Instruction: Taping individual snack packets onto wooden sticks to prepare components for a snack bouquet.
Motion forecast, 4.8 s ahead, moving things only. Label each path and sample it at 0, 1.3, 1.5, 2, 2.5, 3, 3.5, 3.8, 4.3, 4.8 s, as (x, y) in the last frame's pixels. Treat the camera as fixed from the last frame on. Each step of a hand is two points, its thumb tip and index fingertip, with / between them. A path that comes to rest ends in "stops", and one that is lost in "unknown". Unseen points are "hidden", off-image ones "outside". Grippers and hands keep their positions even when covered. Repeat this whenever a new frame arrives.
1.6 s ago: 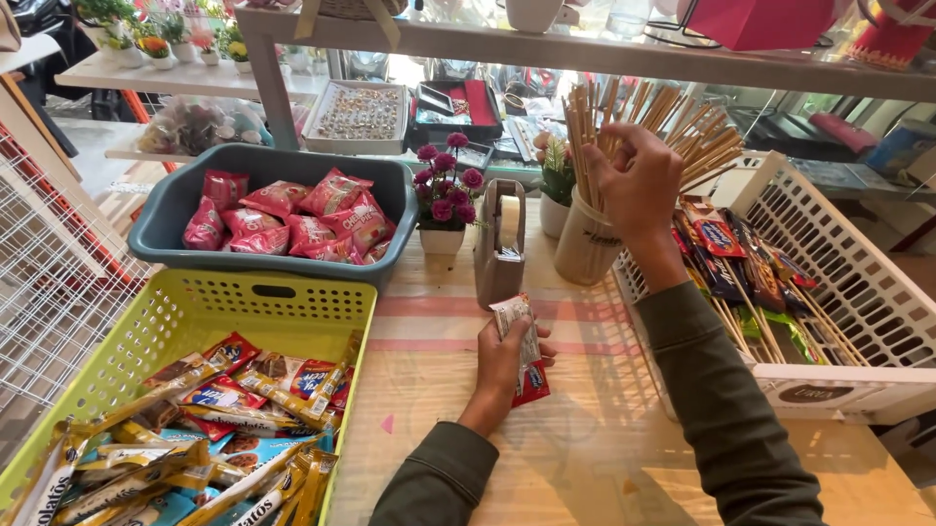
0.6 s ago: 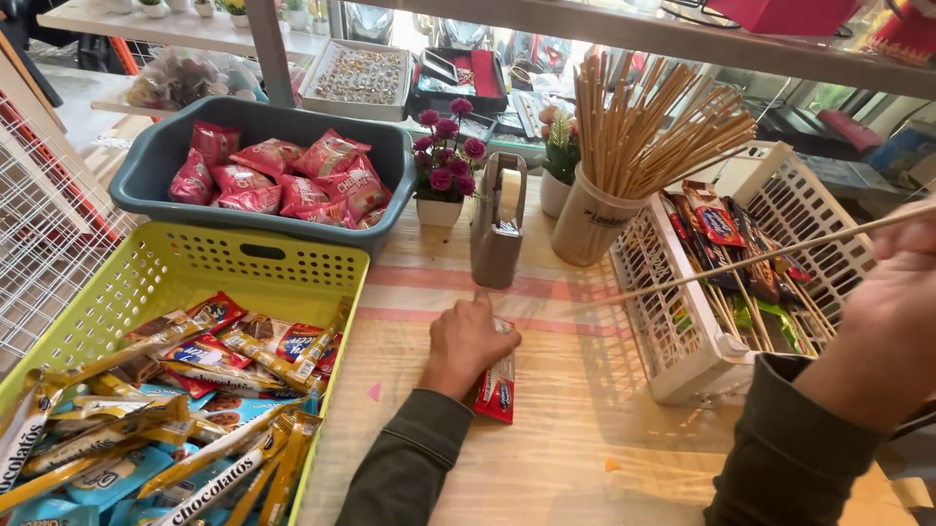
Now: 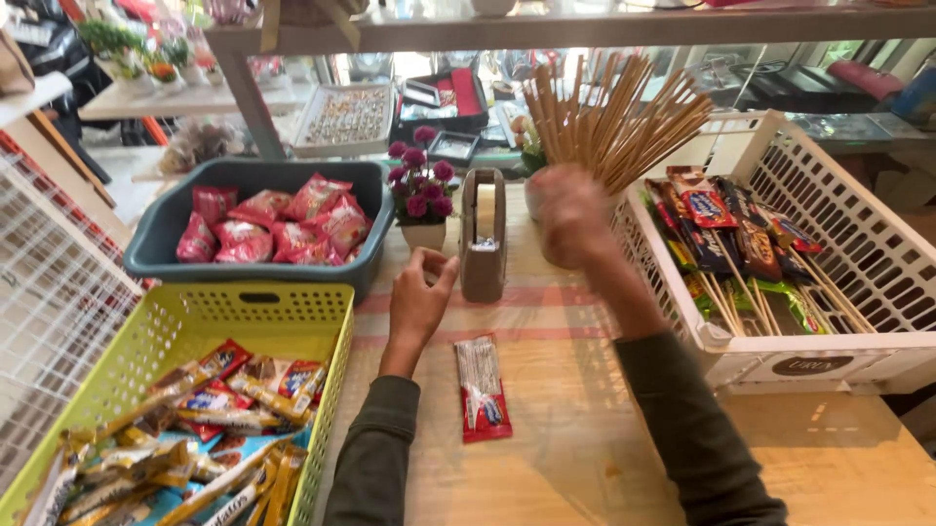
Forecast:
wooden stick: hidden (568, 370) (552, 363) (562, 399) (567, 423) (566, 417) (559, 414) (553, 416) (551, 411) (578, 382)
strip of clear tape: hidden (469, 232) (467, 242) (473, 277) (483, 297) (483, 301) (478, 301) (478, 324) (464, 281) (446, 250)
left hand: (458, 263)/(442, 267) (483, 267)/(466, 246) (479, 267)/(466, 245) (481, 268)/(465, 244) (488, 257)/(477, 255) (482, 270)/(478, 241) (484, 260)/(481, 251) (489, 283)/(483, 241) (457, 245)/(455, 253) (424, 169)/(422, 163)
right hand: (549, 177)/(539, 184) (480, 228)/(486, 247) (474, 251)/(483, 266) (491, 306)/(508, 320) (482, 346)/(496, 359) (489, 344)/(501, 355) (486, 344)/(500, 352) (485, 354)/(498, 360) (488, 332)/(485, 339) (568, 249)/(518, 273)

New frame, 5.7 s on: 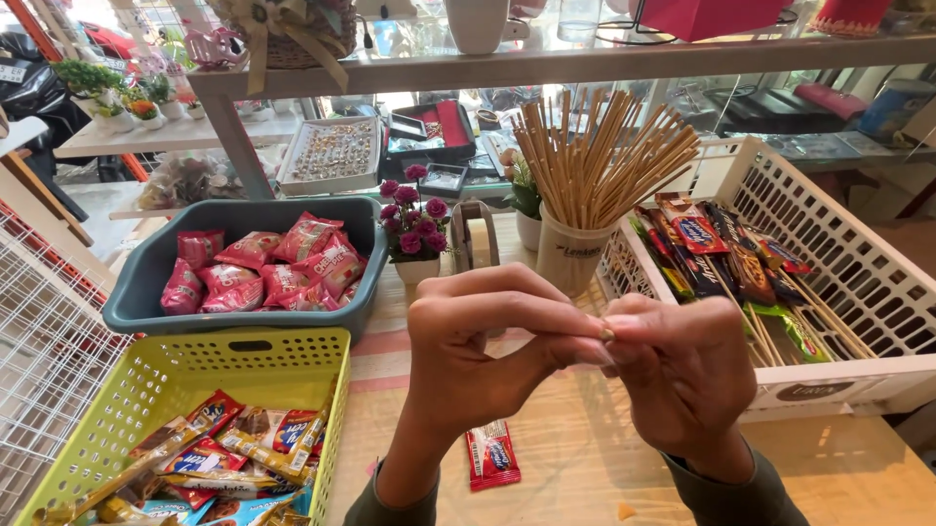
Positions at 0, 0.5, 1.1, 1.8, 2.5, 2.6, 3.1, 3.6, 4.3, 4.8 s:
red snack packet: (490, 449) (490, 449) (490, 449) (490, 449) (490, 449) (490, 449) (490, 449) (490, 449) (455, 298) (502, 243)
wooden stick: (608, 339) (609, 342) (596, 303) (522, 291) (511, 298) (508, 301) (494, 302) (542, 220) (518, 309) (522, 316)
strip of clear tape: (597, 348) (599, 351) (586, 311) (494, 267) (469, 263) (454, 262) (407, 256) (482, 140) (476, 221) hidden
left hand: (602, 348)/(592, 318) (602, 344)/(591, 316) (616, 318)/(595, 284) (479, 249)/(466, 224) (421, 228)/(421, 203) (390, 225)/(391, 199) (309, 218)/(314, 197) (471, 329)/(419, 333) (438, 265)/(433, 259) (405, 221)/(471, 187)
right hand: (620, 346)/(643, 321) (621, 338)/(651, 324) (617, 319)/(612, 290) (507, 323)/(521, 315) (524, 310)/(539, 298) (521, 310)/(535, 301) (536, 333)/(537, 329) (585, 301)/(584, 300) (554, 377)/(550, 382) (556, 379)/(550, 380)

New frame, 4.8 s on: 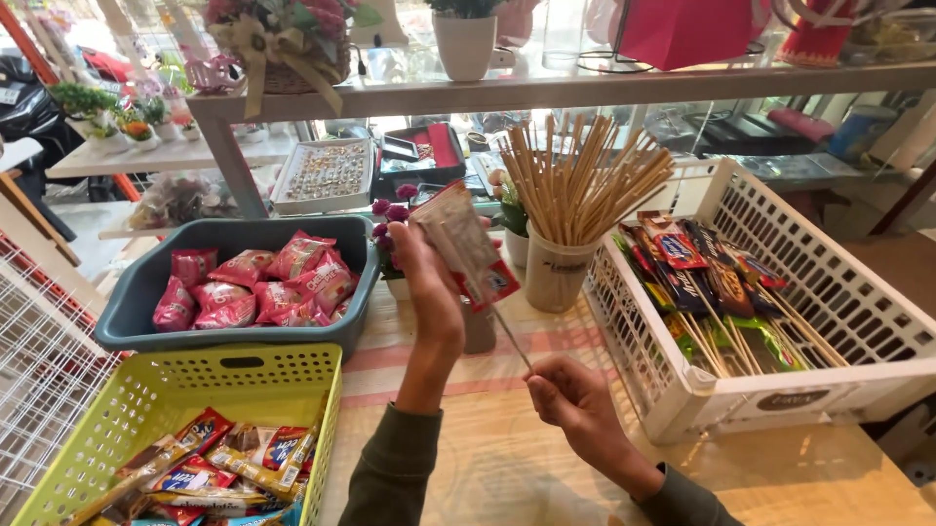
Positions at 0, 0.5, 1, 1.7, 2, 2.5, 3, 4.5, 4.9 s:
red snack packet: (467, 247) (442, 247) (435, 249) (451, 246) (466, 252) (472, 257) (401, 237) (433, 250) (427, 250)
wooden stick: (503, 324) (510, 315) (507, 313) (505, 311) (506, 320) (506, 328) (479, 300) (503, 299) (503, 302)
left hand: (389, 234)/(451, 203) (404, 237)/(472, 195) (437, 227)/(472, 205) (463, 225)/(480, 212) (477, 232)/(490, 218) (478, 237)/(496, 223) (396, 224)/(436, 198) (411, 230)/(476, 203) (441, 216)/(468, 187)
right hand: (535, 384)/(531, 385) (536, 372)/(529, 372) (533, 371)/(527, 373) (528, 371)/(522, 360) (534, 343)/(540, 279) (512, 308)/(517, 273) (521, 355)/(516, 379) (532, 346)/(530, 376) (532, 345)/(528, 375)

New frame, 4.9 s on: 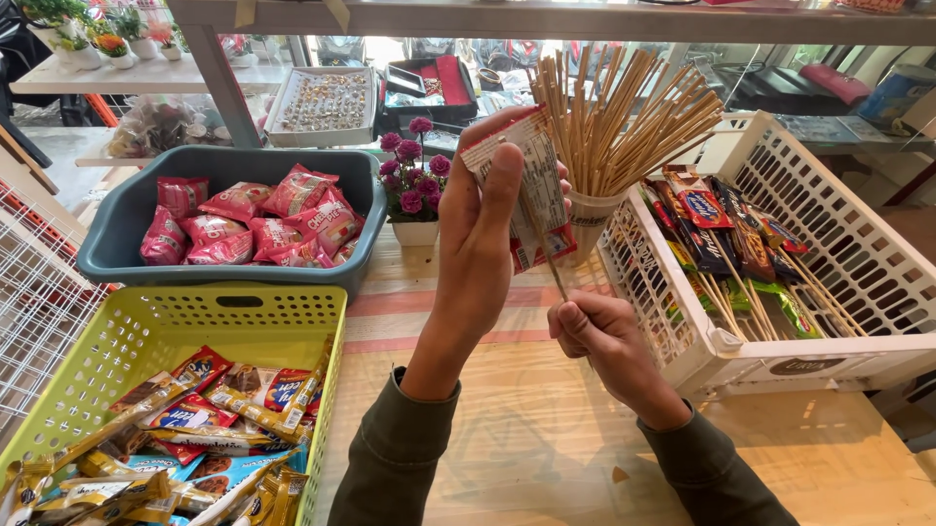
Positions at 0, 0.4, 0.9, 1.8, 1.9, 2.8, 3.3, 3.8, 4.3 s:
red snack packet: (529, 191) (528, 193) (536, 183) (541, 204) (538, 204) (529, 223) (539, 237) (538, 248) (531, 236)
wooden stick: (548, 259) (548, 261) (547, 259) (538, 282) (542, 285) (535, 299) (565, 328) (573, 347) (578, 306)
left hand: (502, 153)/(529, 121) (493, 160)/(538, 146) (514, 164)/(546, 150) (548, 173)/(563, 155) (543, 166)/(561, 157) (529, 164)/(556, 155) (521, 164)/(555, 157) (506, 166)/(545, 174) (500, 179)/(522, 168)
right hand: (567, 306)/(558, 337) (566, 306)/(559, 338) (567, 314)/(545, 299) (536, 239)/(536, 217) (533, 259)/(528, 231) (524, 289)/(512, 247) (586, 311)/(563, 288) (579, 345)/(573, 287) (572, 312)/(581, 295)

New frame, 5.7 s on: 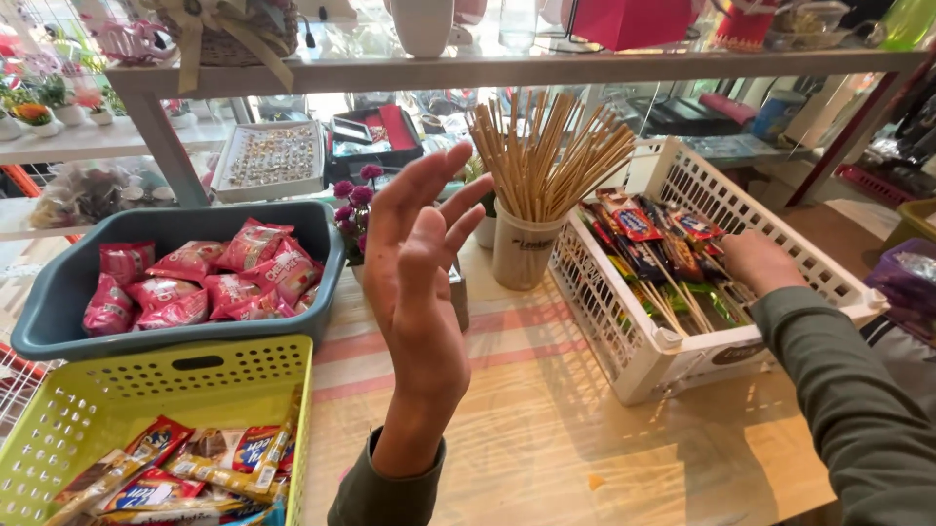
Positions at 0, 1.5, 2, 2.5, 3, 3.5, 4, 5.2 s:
red snack packet: (241, 446) (204, 471) (229, 352) (439, 389) (436, 419) stops
wooden stick: hidden hidden hidden hidden hidden (538, 167) hidden (508, 375)
left hand: (429, 221)/(435, 153) (477, 320)/(501, 306) (442, 275)/(475, 279) (357, 222)/(398, 246) (345, 218)/(384, 236) (329, 213)/(370, 232) (345, 214)/(375, 228) (449, 317)/(418, 301)
right hand: (735, 257)/(732, 256) (212, 466)/(191, 453) (233, 354)/(228, 329) (463, 407)/(446, 372) (453, 307)/(457, 304) (535, 142)/(537, 147) (444, 247)/(457, 262) (452, 285)/(454, 305)

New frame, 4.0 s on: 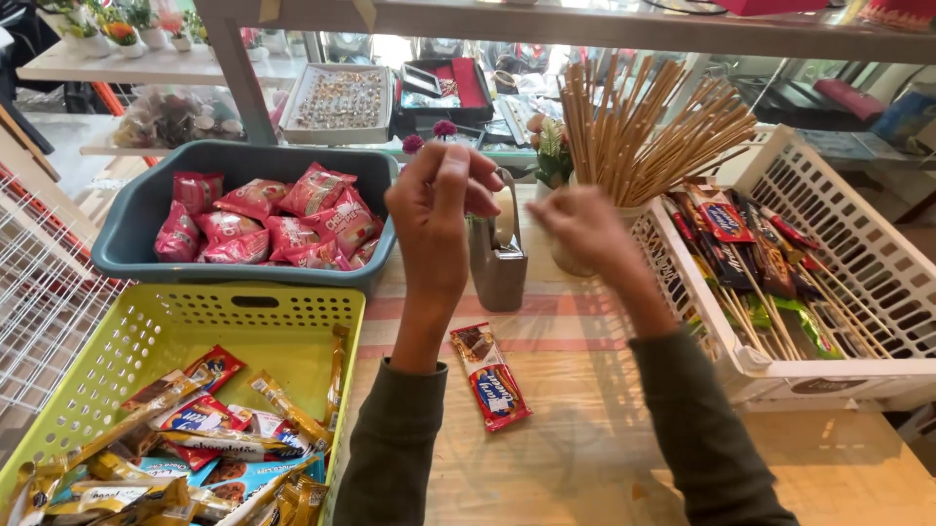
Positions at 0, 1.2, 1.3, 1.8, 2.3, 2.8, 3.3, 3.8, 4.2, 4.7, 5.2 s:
wooden stick: hidden (583, 351) (591, 376) (601, 407) (597, 404) (575, 416) (572, 417) (582, 415) (611, 385) (734, 334) (681, 382)
strip of clear tape: hidden (521, 242) (523, 254) (527, 297) (530, 300) (514, 303) (513, 317) (505, 292) (508, 232) (621, 349) (673, 394)
left hand: (455, 150)/(482, 171) (523, 280)/(493, 259) (523, 281)/(494, 260) (523, 281)/(495, 263) (521, 281)/(494, 261) (524, 266)/(506, 258) (528, 278)/(514, 248) (500, 245)/(493, 251) (471, 178)/(488, 183) (638, 292)/(633, 287) (628, 423)/(656, 348)
right hand: (534, 205)/(543, 223) (538, 247)/(535, 268) (541, 265)/(537, 286) (544, 315)/(544, 338) (542, 319)/(541, 343) (517, 340)/(518, 358) (511, 345)/(516, 364) (523, 343)/(507, 346) (575, 380)/(589, 298) (758, 380)/(754, 330) (658, 393)/(691, 369)

